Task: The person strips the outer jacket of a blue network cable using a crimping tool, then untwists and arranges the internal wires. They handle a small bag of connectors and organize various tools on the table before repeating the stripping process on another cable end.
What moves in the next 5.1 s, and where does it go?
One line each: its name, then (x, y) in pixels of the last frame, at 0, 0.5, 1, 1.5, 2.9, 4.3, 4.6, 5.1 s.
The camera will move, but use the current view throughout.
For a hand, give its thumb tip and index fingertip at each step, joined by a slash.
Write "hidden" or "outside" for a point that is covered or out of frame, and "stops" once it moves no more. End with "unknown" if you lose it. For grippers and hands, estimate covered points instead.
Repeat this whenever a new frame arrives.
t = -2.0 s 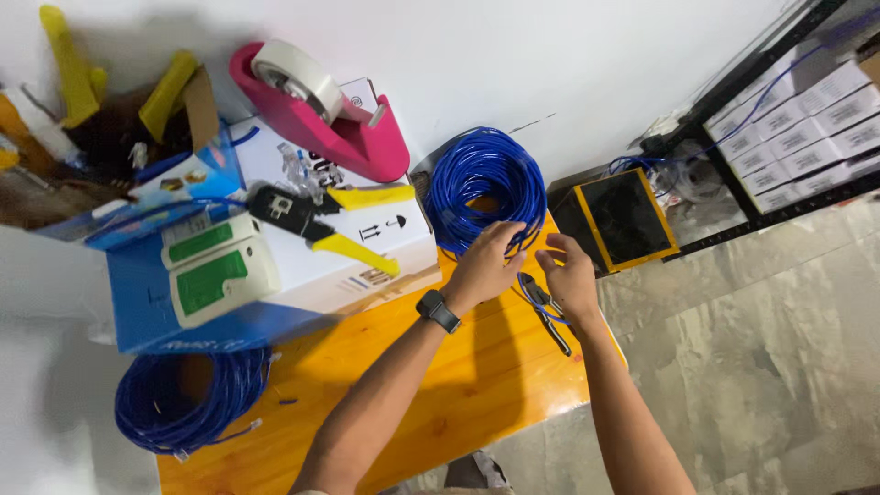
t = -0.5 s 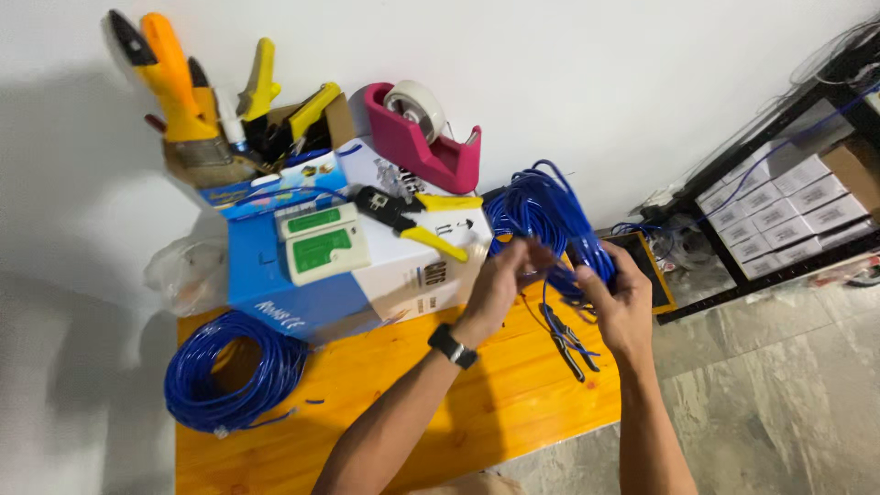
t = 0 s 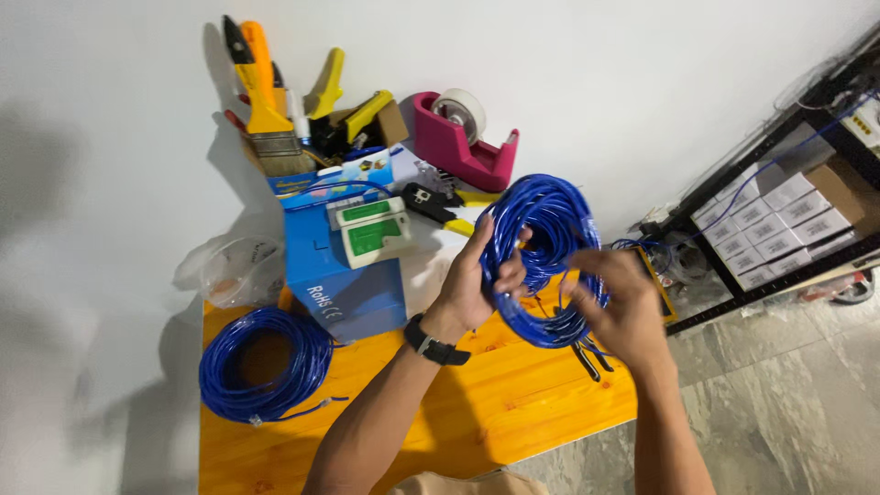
small coil of blue network cable: (543, 261) (474, 274) (444, 247) (418, 279) (446, 299) (378, 370) (365, 356) (353, 354)
left hand: (482, 219)/(526, 237) (359, 263)/(415, 283) (340, 237)/(361, 220) (416, 259)/(420, 241) (412, 299)/(414, 285) (391, 281)/(403, 256) (378, 274)/(391, 268) (377, 275)/(380, 258)
right hand: (565, 287)/(572, 266) (550, 239)/(533, 227) (506, 182)/(488, 191) (442, 206)/(429, 215) (447, 230)/(452, 225) (456, 218)/(463, 184) (462, 255)/(472, 184) (459, 250)/(473, 201)

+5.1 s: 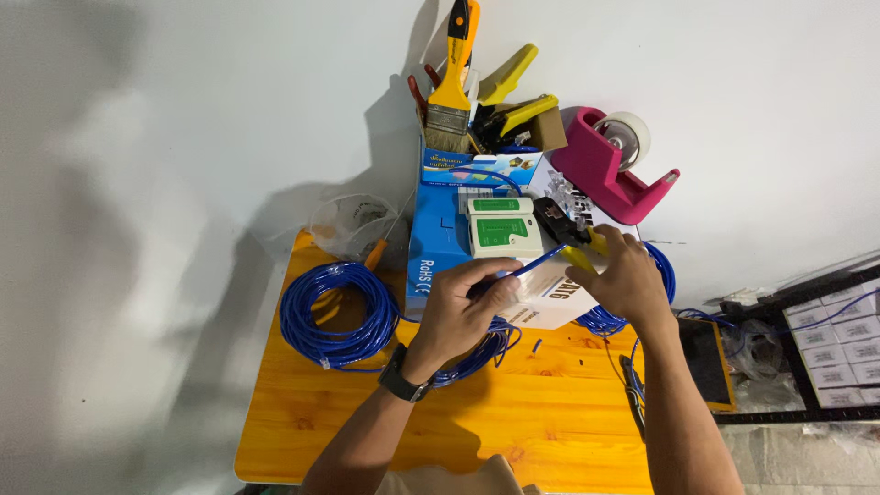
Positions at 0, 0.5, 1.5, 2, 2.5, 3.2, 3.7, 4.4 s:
small coil of blue network cable: (467, 351) (464, 360) (464, 359) (469, 359) (479, 356) stops
black crimping tool with yellow handles: (576, 237) (581, 237) (568, 275) (556, 276) (550, 284) (541, 285) stops
left hand: (515, 283)/(519, 265) (517, 279)/(522, 262) (522, 286)/(531, 270) (529, 289)/(535, 271) (527, 295)/(531, 278) (522, 295)/(526, 283) (522, 296)/(523, 289) (522, 298)/(519, 286)
right hand: (571, 273)/(600, 229) (581, 266)/(587, 232) (577, 317)/(562, 282) (539, 329)/(542, 296) (535, 335)/(553, 292) stops

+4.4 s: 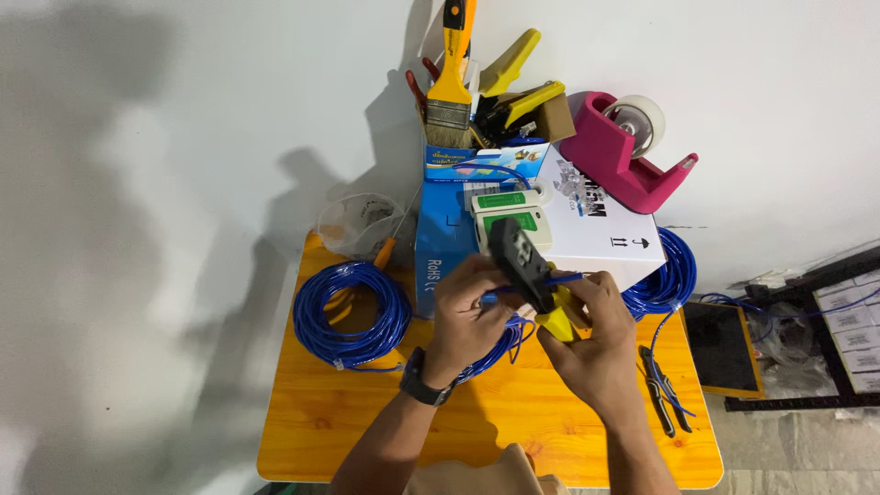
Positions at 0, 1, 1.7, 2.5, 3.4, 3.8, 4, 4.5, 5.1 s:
small coil of blue network cable: (490, 352) (484, 390) (476, 397) (474, 396) (465, 403) (473, 381) (473, 373) (474, 365) (466, 357)
black crimping tool with yellow handles: (539, 283) (638, 276) (527, 222) (512, 216) stops
left hand: (527, 291)/(524, 279) (518, 292)/(526, 290) (510, 289)/(513, 282) (536, 315)/(543, 314) (525, 316)/(536, 313) (515, 303)/(528, 299) (511, 306)/(526, 306) (521, 318)/(530, 326) (559, 321)/(563, 279)
right hand: (543, 329)/(561, 281) (606, 287)/(634, 230) (532, 262)/(548, 214) (575, 291)/(555, 296) (536, 301)/(542, 290) (547, 314)/(547, 298) (548, 327)/(544, 310) (567, 300)/(546, 300) (573, 254)/(543, 278)

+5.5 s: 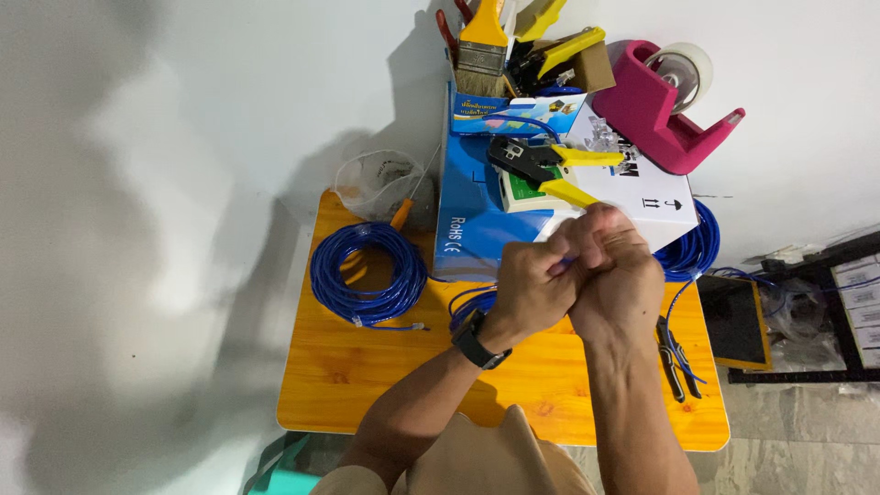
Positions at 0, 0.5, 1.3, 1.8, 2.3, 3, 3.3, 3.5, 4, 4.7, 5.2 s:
small coil of blue network cable: (484, 308) (499, 319) (484, 314) (471, 322) (480, 326) (484, 325) (485, 325) (486, 324) (488, 321) (469, 319) (485, 302)
left hand: (593, 255)/(583, 256) (566, 257)/(568, 283) (543, 293)/(569, 221) (539, 297)/(547, 245) (515, 265)/(514, 265) (533, 280)/(531, 265) (540, 281)/(535, 273) (539, 282)/(533, 273) (527, 275)/(524, 273) (522, 274)/(519, 253) (525, 277)/(505, 244)
right hand: (611, 208)/(595, 228) (679, 201)/(646, 207) (563, 251)/(566, 226) (579, 278)/(577, 248) (557, 304)/(567, 297) (576, 288)/(562, 255) (577, 290)/(566, 267) (578, 295)/(566, 267) (558, 288)/(558, 283) (530, 321)/(531, 281) (556, 227)/(587, 184)

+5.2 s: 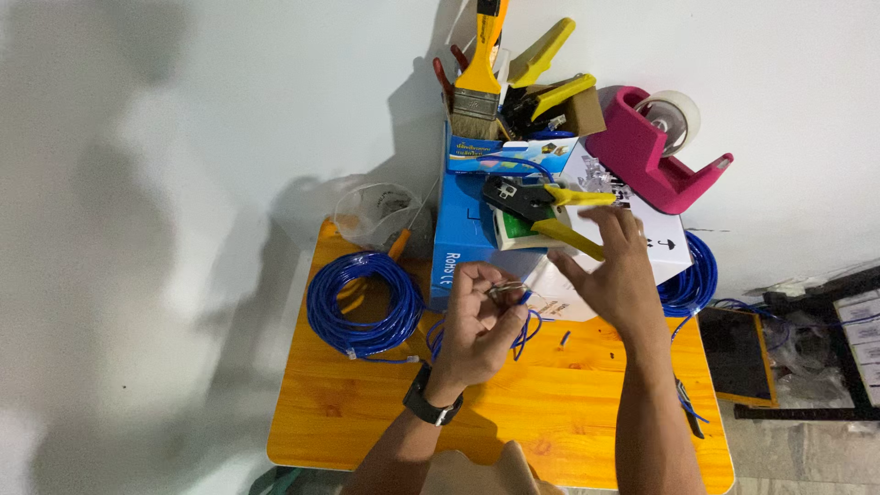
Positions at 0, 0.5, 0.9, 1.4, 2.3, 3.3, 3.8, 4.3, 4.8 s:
black crimping tool with yellow handles: (542, 209) (543, 217) (581, 244) (526, 305) (527, 301) (522, 305) (520, 303) (518, 301) (539, 246)
left hand: (521, 309)/(501, 276) (510, 291)/(514, 284) (514, 283)/(521, 283) (520, 323)/(527, 315) (515, 313)/(526, 311) (512, 309)/(520, 305) (511, 313)/(524, 309) (511, 311)/(524, 309) (500, 295)/(511, 292)
right hand: (552, 258)/(582, 216) (544, 258)/(575, 191) (575, 299)/(598, 222) (550, 340)/(558, 263) (552, 341)/(566, 267) (551, 343)/(558, 263) (553, 345)/(560, 265) (551, 336)/(563, 270) (549, 289)/(572, 228)

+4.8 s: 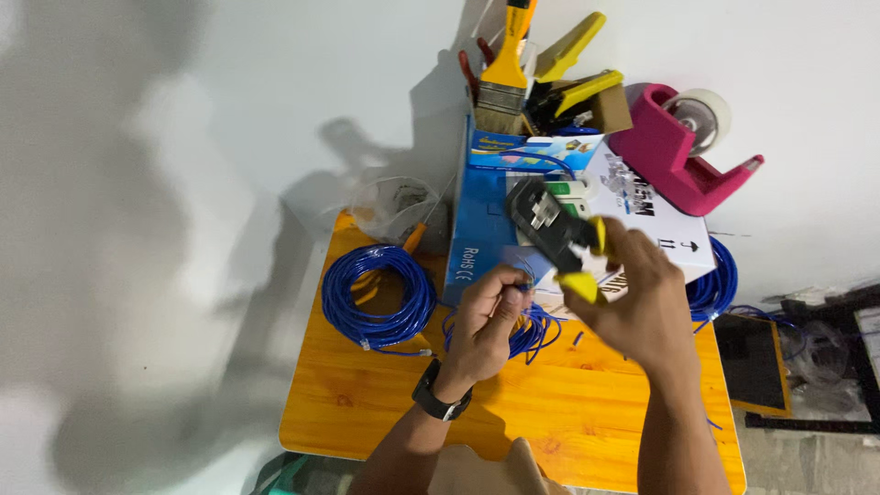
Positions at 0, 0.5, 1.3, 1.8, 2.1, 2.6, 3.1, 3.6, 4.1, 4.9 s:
small coil of blue network cable: (506, 333) (499, 334) (501, 345) (485, 373) (482, 385) (482, 388) (485, 383) (484, 386) (484, 387) (482, 394)
black crimping tool with yellow handles: (564, 243) (543, 215) (540, 205) stops
left hand: (518, 291)/(529, 289) (509, 299)/(523, 298) (530, 314)/(529, 301) (544, 321)/(540, 314) (549, 325)/(540, 319) (542, 319)/(536, 310) (540, 312)/(534, 307) (535, 310)/(525, 307) (536, 311)/(527, 306) (535, 303)/(535, 291)
right hand: (569, 287)/(597, 226) (562, 257)/(569, 191) (572, 294)/(557, 302) (561, 322)/(575, 322) (563, 287)/(580, 302) (580, 297)/(571, 286) (554, 326)/(560, 321) (580, 287)/(574, 270) (580, 296)/(563, 286) (568, 293)/(561, 286)

